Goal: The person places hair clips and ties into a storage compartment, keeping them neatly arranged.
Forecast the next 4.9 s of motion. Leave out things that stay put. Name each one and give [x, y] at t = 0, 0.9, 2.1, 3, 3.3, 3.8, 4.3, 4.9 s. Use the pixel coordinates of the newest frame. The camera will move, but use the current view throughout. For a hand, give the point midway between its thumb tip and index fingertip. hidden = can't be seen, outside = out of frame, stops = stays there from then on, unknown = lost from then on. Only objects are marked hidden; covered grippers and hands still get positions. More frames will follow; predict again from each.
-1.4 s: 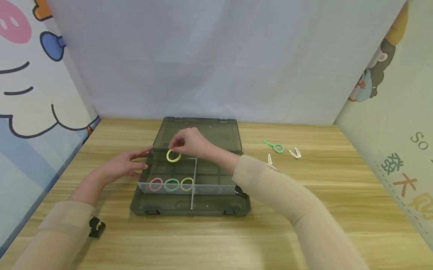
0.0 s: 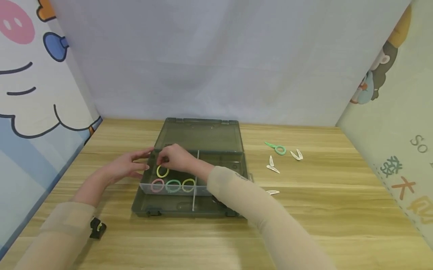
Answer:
right hand: [161, 163] [161, 159] [206, 143] [261, 134] [268, 136] [272, 140] [274, 145] [273, 148]

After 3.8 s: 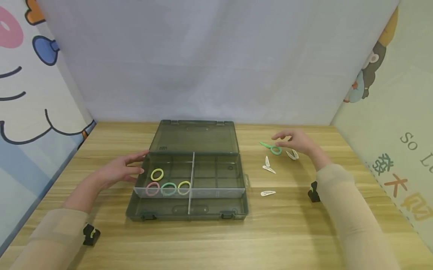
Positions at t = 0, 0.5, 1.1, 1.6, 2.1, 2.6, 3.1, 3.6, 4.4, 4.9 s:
green hair tie: [275, 150] [275, 150] [277, 152] [277, 153] [275, 151] [270, 144] [263, 138] [251, 135] [215, 134] [190, 149]
right hand: [268, 141] [270, 145] [270, 149] [269, 149] [267, 146] [262, 140] [256, 134] [245, 130] [210, 129] [187, 142]

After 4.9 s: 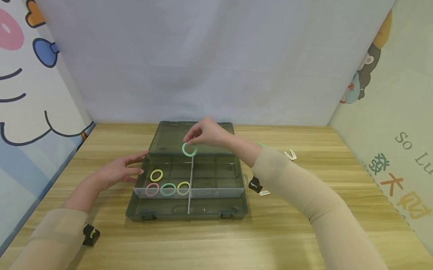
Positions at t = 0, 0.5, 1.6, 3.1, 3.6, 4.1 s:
green hair tie: [189, 149] [175, 162] [171, 175] stops
right hand: [186, 143] [171, 155] [167, 168] [229, 151] [250, 166] [257, 181]

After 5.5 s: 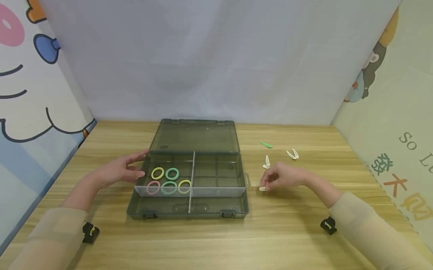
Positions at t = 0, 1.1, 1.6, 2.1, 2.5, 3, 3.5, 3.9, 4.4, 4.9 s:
white snap hair clip: [265, 188] [239, 165] [220, 167] [207, 173] [204, 179] [204, 183] stops
right hand: [258, 186] [233, 165] [215, 166] [203, 172] [200, 177] [200, 180] [200, 180] [205, 176] [219, 167] [241, 163]

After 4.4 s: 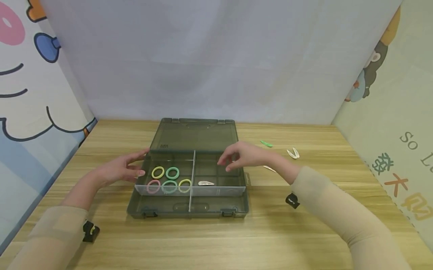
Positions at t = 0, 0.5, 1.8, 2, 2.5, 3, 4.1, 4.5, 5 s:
white snap hair clip: [270, 168] [270, 168] [267, 167] [267, 167] [267, 165] [264, 162] [235, 154] [220, 158] [210, 168]
right hand: [220, 166] [241, 162] [260, 167] [260, 166] [259, 164] [255, 160] [228, 152] [214, 156] [203, 166]

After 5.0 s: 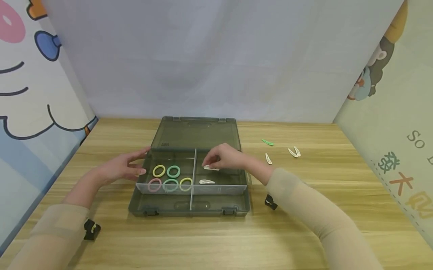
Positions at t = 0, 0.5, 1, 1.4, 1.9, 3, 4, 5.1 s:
white snap hair clip: [210, 167] [208, 174] stops
right hand: [204, 165] [201, 171] [200, 173] [200, 170] [209, 164] [248, 153] [260, 156] [266, 160]

